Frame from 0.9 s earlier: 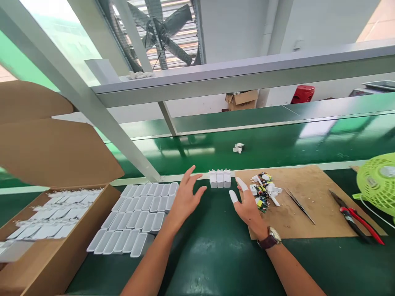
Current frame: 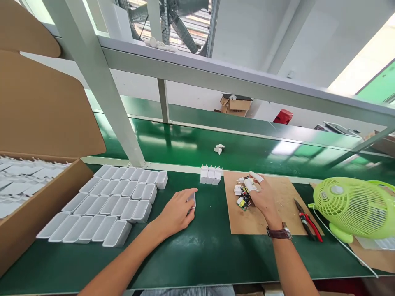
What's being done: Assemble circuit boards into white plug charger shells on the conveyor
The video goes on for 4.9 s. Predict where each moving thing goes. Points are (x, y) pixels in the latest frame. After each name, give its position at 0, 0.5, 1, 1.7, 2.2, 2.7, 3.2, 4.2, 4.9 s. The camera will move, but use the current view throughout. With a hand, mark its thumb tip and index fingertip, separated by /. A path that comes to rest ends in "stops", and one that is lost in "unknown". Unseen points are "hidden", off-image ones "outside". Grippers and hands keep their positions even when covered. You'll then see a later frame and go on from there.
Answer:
circuit board with white plug cap: (219, 149) (208, 148) (215, 146) (225, 214) (222, 217) (217, 216) (213, 215) (214, 216) (198, 201)
left hand: (192, 208)/(192, 211) (192, 217)/(192, 211) (187, 214)/(192, 210) (197, 213)/(200, 199) (199, 212)/(198, 192) (197, 210)/(195, 190) (196, 211)/(195, 190) (196, 211)/(195, 190) (199, 214)/(198, 194)
right hand: (248, 180)/(249, 173) (210, 155)/(209, 150) (219, 142)/(218, 144) (236, 199)/(233, 203) (236, 224)/(219, 207) (216, 228)/(212, 205) (225, 212)/(219, 197) (225, 224)/(217, 206) (208, 211)/(201, 191)

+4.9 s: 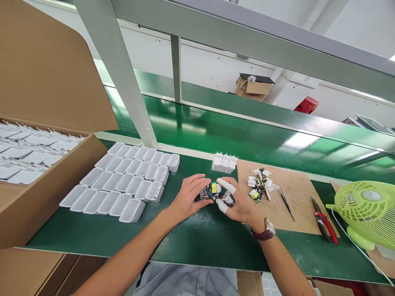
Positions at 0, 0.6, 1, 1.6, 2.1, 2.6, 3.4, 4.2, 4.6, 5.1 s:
circuit board with white plug cap: (215, 191) (217, 191) (221, 188) (217, 189) (216, 189) (216, 188) (217, 189) (200, 185) (203, 181) (207, 183)
left hand: (212, 202)/(212, 181) (213, 206)/(213, 181) (206, 197)/(207, 173) (205, 194)/(210, 173) (205, 194)/(210, 173) (206, 194)/(211, 173) (206, 194)/(212, 173) (200, 195)/(205, 172) (200, 192)/(196, 167) (203, 196)/(197, 168)
right hand: (221, 199)/(217, 180) (223, 200)/(220, 183) (226, 198)/(229, 179) (225, 200)/(222, 182) (224, 200)/(220, 181) (225, 200)/(220, 181) (223, 198)/(220, 180) (214, 198)/(207, 187) (211, 197)/(206, 185) (217, 195)/(211, 183)

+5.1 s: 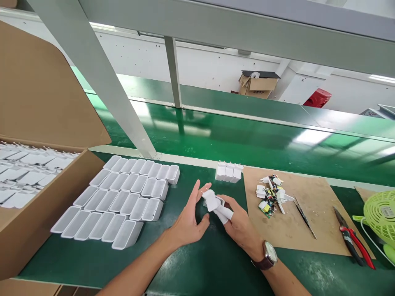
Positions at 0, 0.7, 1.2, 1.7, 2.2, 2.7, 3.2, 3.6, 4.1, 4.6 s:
metal tweezers: (304, 217) (304, 217) (304, 217) (304, 217) (304, 217) (304, 217) (304, 217) (304, 217) (303, 207) (259, 228)
left hand: (206, 214)/(198, 182) (204, 207)/(208, 198) (206, 207)/(209, 195) (208, 207)/(206, 185) (210, 206)/(206, 184) (221, 229)/(216, 196) (220, 228)/(216, 195) (220, 225)/(218, 195) (218, 216)/(219, 197) (219, 218)/(212, 197)
right hand: (223, 212)/(215, 199) (218, 214)/(212, 202) (218, 215)/(210, 205) (219, 215)/(210, 204) (217, 214)/(211, 202) (221, 204)/(209, 205) (221, 203)/(208, 205) (219, 203)/(210, 200) (305, 208)/(305, 200) (270, 239)/(259, 222)

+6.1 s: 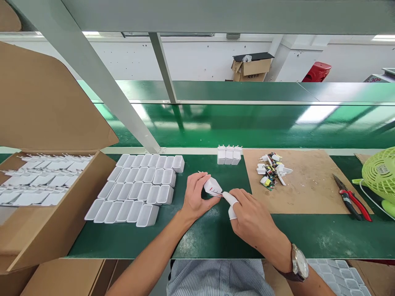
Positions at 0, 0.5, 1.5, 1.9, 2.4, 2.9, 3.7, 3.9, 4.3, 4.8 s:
metal tweezers: (221, 194) (268, 198) (289, 165) (291, 170) stops
left hand: (220, 192)/(212, 176) (219, 188)/(212, 173) (218, 186)/(213, 171) (218, 186)/(213, 170) (220, 188)/(214, 171) (220, 191)/(211, 174) (221, 199)/(206, 166) (225, 206)/(207, 167) (218, 192)/(212, 174) (218, 193)/(211, 172)
right hand: (239, 206)/(231, 212) (284, 209)/(270, 197) (293, 170)/(287, 162) (298, 169)/(292, 163) (267, 201)/(258, 194) (237, 181)/(238, 183) (224, 191)/(215, 182) (223, 188)/(216, 181) (223, 180)/(216, 180) (224, 179)/(217, 180)

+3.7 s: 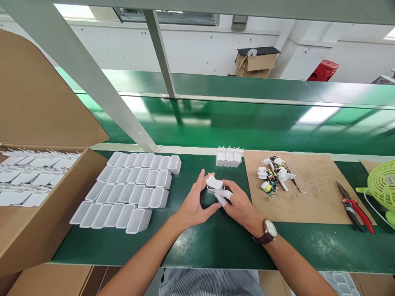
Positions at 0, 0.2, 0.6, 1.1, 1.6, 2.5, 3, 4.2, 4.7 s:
white charger shell: (214, 187) (215, 187) (218, 191) (217, 191) (216, 186) (214, 189) (207, 160) (213, 155) (213, 155)
white charger shell: (175, 164) (175, 164) (175, 164) (175, 164) (175, 164) (175, 164) (175, 164) (175, 164) (209, 183)
left hand: (219, 205)/(204, 170) (222, 213)/(205, 170) (216, 199)/(210, 179) (216, 199)/(209, 178) (210, 193)/(207, 171) (212, 199)/(219, 189) (209, 165)/(211, 158) (173, 171)/(173, 170) (210, 188)/(207, 190)
right hand: (223, 196)/(214, 186) (221, 193)/(214, 186) (222, 186)/(214, 185) (223, 185)/(215, 185) (217, 197)/(222, 178) (215, 198)/(214, 176) (236, 171)/(245, 152) unknown

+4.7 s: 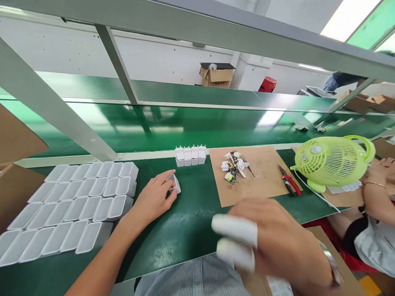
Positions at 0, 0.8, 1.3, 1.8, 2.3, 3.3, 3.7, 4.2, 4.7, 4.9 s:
circuit board with white plug cap: (236, 155) (215, 176) (201, 190) (193, 188) (182, 174) (179, 180) stops
left hand: (175, 188)/(174, 191) (177, 193)/(181, 186) (175, 195)/(178, 185) (170, 194)/(174, 182) (179, 193)/(169, 172) (175, 191)/(175, 172) stops

